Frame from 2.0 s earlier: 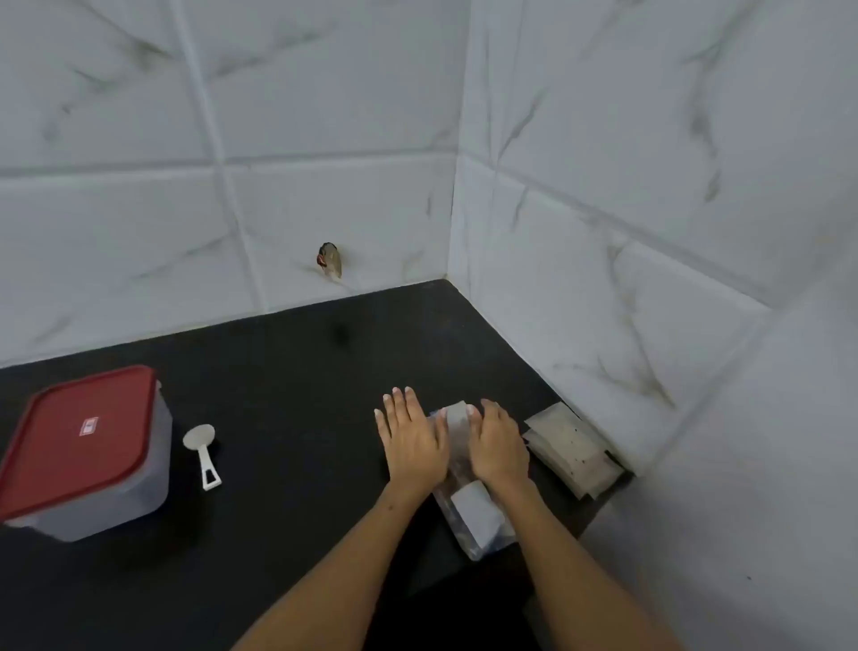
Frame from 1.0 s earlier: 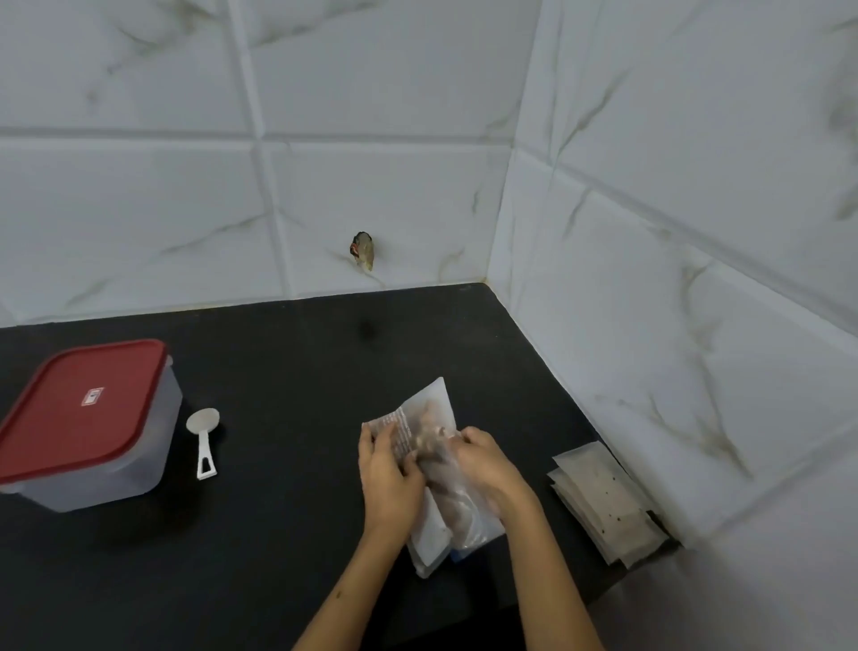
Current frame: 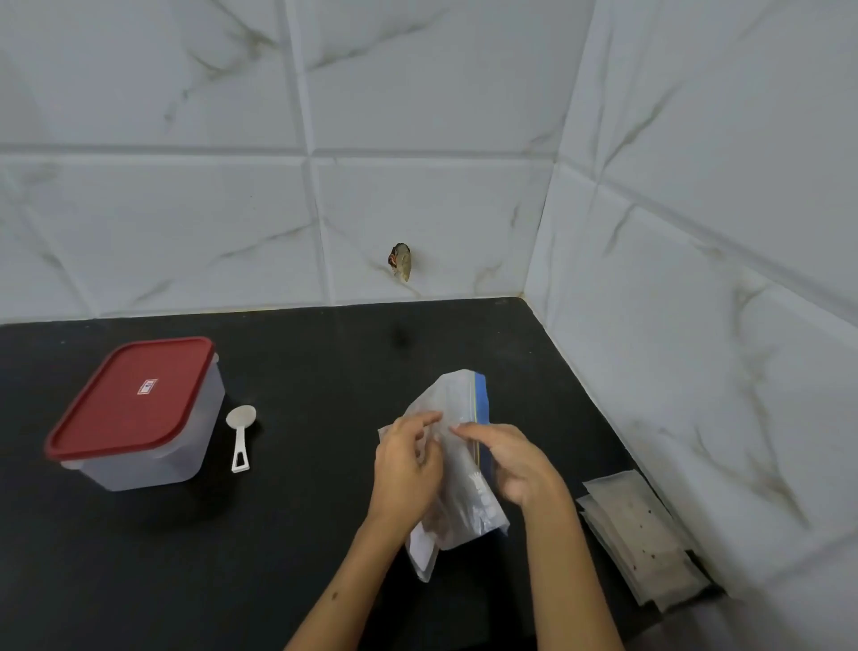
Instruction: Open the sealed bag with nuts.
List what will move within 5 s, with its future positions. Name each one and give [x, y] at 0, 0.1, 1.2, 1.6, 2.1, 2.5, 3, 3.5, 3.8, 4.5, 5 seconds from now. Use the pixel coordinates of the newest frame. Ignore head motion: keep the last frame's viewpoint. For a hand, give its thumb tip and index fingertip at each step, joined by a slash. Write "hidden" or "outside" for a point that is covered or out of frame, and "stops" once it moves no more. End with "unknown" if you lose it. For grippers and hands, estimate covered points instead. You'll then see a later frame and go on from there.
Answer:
clear zip bag of nuts with blue seal: [453, 477] [455, 476] [431, 465] [416, 461] [413, 447] [413, 445] [408, 448] [404, 454] [398, 458] [417, 446] [415, 428]
left hand: [434, 437]/[443, 411] [435, 429]/[447, 413] [413, 353]/[426, 371] [410, 364]/[414, 366] [389, 371]/[400, 380] [364, 364]/[364, 357] [393, 387]/[376, 351] [355, 433]/[370, 398] [358, 436]/[360, 413] [395, 339]/[403, 360] [405, 314]/[412, 324]
right hand: [450, 434]/[443, 436] [450, 429]/[445, 429] [420, 351]/[418, 362] [420, 353]/[418, 360] [430, 358]/[421, 368] [448, 359]/[440, 373] [429, 372]/[447, 356] [460, 427]/[479, 388] [455, 434]/[481, 402] [423, 339]/[425, 355] [411, 317]/[412, 333]

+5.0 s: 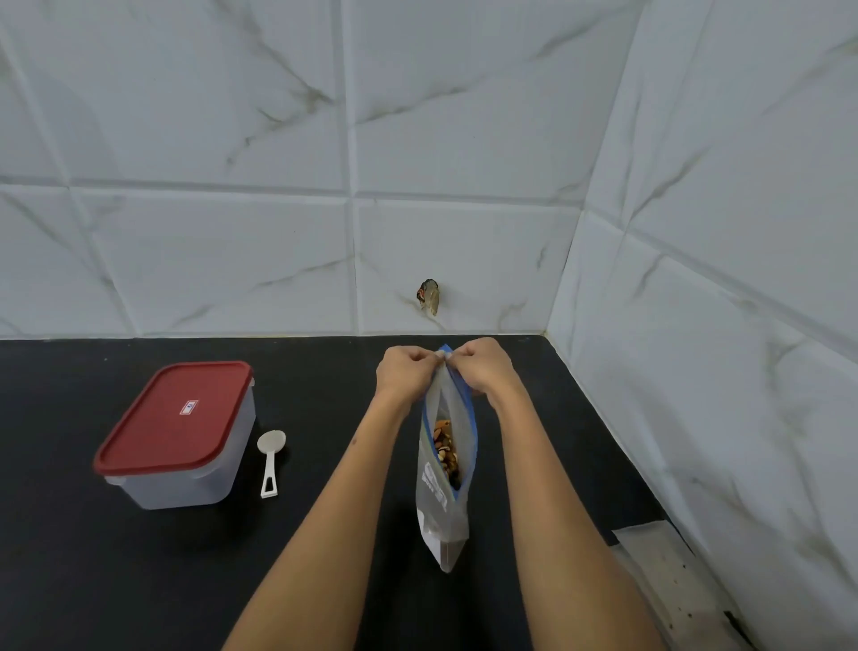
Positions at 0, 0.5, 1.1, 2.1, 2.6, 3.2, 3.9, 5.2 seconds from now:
clear zip bag of nuts with blue seal: [445, 463] [450, 455] [452, 454] [448, 454] [453, 469] [441, 465] [430, 464] [431, 478]
left hand: [439, 350]/[445, 360] [439, 351]/[441, 360] [436, 370]/[441, 372] [421, 433]/[435, 418] [426, 411]/[427, 435] [453, 502]/[452, 512] [432, 510]/[446, 490] [379, 411]/[383, 442]
right hand: [445, 353]/[445, 369] [450, 355]/[451, 368] [453, 363]/[444, 377] [488, 424]/[468, 421] [487, 421]/[483, 447] [459, 492]/[461, 508] [455, 504]/[436, 479] [478, 448]/[467, 454]

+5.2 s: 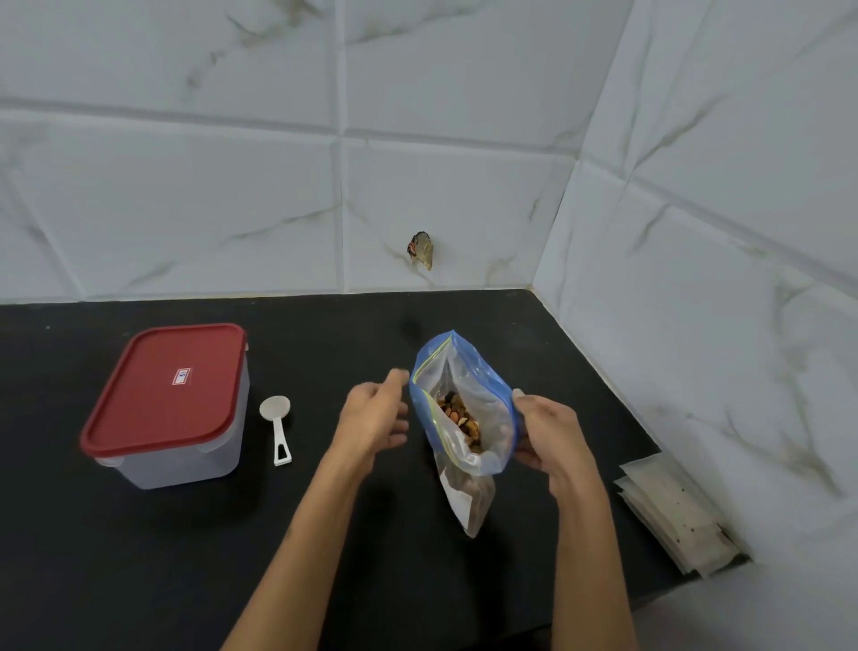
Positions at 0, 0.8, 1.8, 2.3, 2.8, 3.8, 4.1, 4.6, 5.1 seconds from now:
clear zip bag of nuts with blue seal: [464, 432] [468, 440] [462, 434] [468, 437] [469, 444] [463, 428] [463, 430] [474, 434] [486, 435]
left hand: [408, 368]/[411, 400] [433, 388]/[450, 383] [478, 361]/[433, 321] [426, 404]/[424, 375] [458, 351]/[435, 336] [430, 371]/[439, 371] [430, 362]/[434, 371] [468, 400]/[432, 427] [472, 448]/[471, 434]
right hand: [510, 400]/[499, 406] [492, 379]/[476, 383] [476, 348]/[501, 343] [519, 399]/[506, 386] [462, 361]/[466, 338] [482, 364]/[471, 375] [478, 357]/[472, 369] [506, 431]/[521, 444] [513, 449]/[504, 435]

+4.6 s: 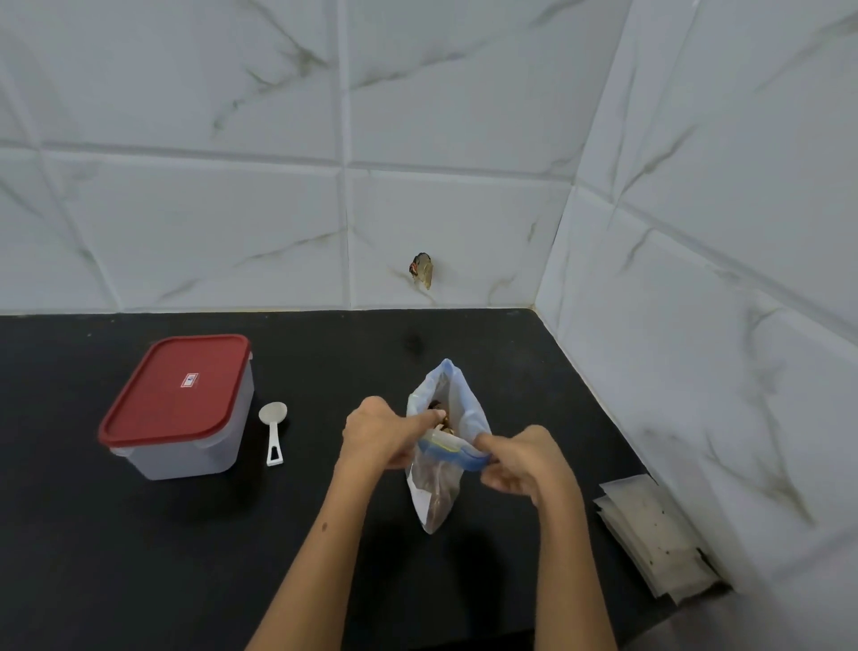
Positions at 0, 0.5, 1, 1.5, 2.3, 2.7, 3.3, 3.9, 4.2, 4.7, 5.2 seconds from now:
clear zip bag of nuts with blue seal: [445, 443] [452, 444] [450, 466] [450, 462] [456, 473] [455, 475] [455, 472] [454, 481] [454, 481] [450, 466] [456, 483]
left hand: [439, 410]/[405, 434] [437, 455]/[438, 442] [408, 492]/[426, 476] [416, 442]/[429, 446] [408, 428]/[421, 428] [417, 424]/[418, 411] [448, 398]/[449, 415] [430, 401]/[432, 417] [431, 411]/[391, 450] [433, 468]/[430, 465] [426, 501]/[450, 484]
right hand: [475, 441]/[492, 455] [477, 458]/[471, 444] [486, 487]/[476, 474] [489, 451]/[476, 448] [507, 452]/[507, 447] [487, 434]/[479, 416] [456, 397]/[452, 411] [460, 398]/[464, 420] [490, 436]/[519, 470] [479, 477]/[476, 469] [482, 511]/[469, 490]

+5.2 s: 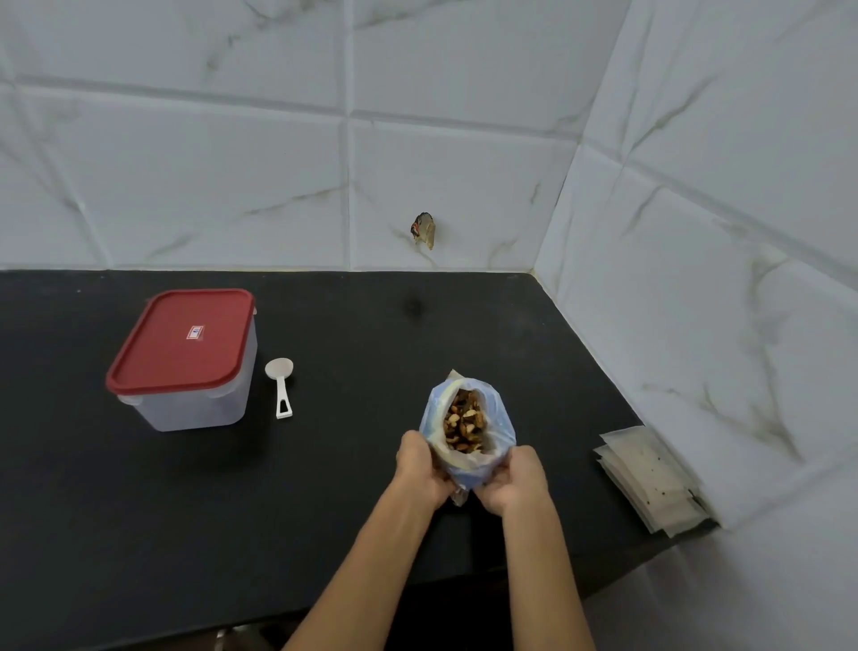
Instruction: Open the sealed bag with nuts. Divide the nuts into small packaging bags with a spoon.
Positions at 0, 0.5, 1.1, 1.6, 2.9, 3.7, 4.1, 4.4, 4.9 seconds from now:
clear zip bag of nuts with blue seal: [466, 432] [468, 433] [472, 444] [473, 440] [498, 439] [501, 412] stops
left hand: [438, 448]/[461, 433] [433, 410]/[435, 423] [414, 412]/[426, 420] [439, 389]/[455, 401] [483, 442]/[472, 412] [495, 394]/[481, 383] [476, 424]/[468, 389] [467, 408]/[462, 391] [449, 347]/[454, 363]
right hand: [491, 457]/[477, 440] [503, 415]/[501, 432] [513, 404]/[507, 421] [491, 387]/[480, 401] [503, 450]/[515, 428] [512, 410]/[516, 390] [527, 421]/[530, 396] [523, 425]/[533, 405] [547, 380]/[550, 370]

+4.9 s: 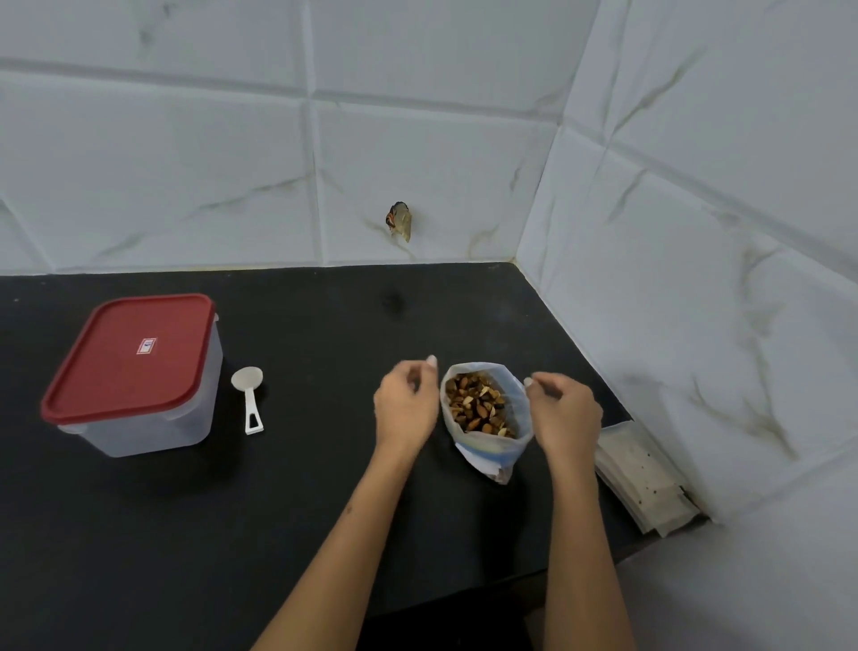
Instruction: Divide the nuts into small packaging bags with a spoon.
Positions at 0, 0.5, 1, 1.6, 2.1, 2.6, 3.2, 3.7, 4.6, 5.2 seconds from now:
white plastic measuring spoon: [249, 395] [249, 395] [260, 386] [405, 408] [400, 410] [404, 422] stops
small translucent packaging bag: [641, 464] [641, 464] [641, 464] [641, 464] [641, 464] [641, 464] [641, 464] [539, 343] [376, 356] [363, 361]
left hand: [430, 352]/[436, 369] [229, 362]/[243, 366] [216, 366]/[253, 377] [379, 389]/[404, 415] [389, 382]/[410, 432] [604, 382]/[600, 423] [641, 396]/[633, 432] [573, 370]/[512, 286] [398, 369]/[376, 323] [385, 375]/[363, 339]
right hand: [534, 382]/[537, 370] [315, 376]/[310, 365] [253, 399]/[252, 391] [402, 433]/[403, 420] [420, 421]/[419, 408] [690, 483]/[693, 468] [693, 474]/[690, 459] [553, 369]/[553, 354] [398, 342]/[372, 339] [401, 389]/[400, 396]

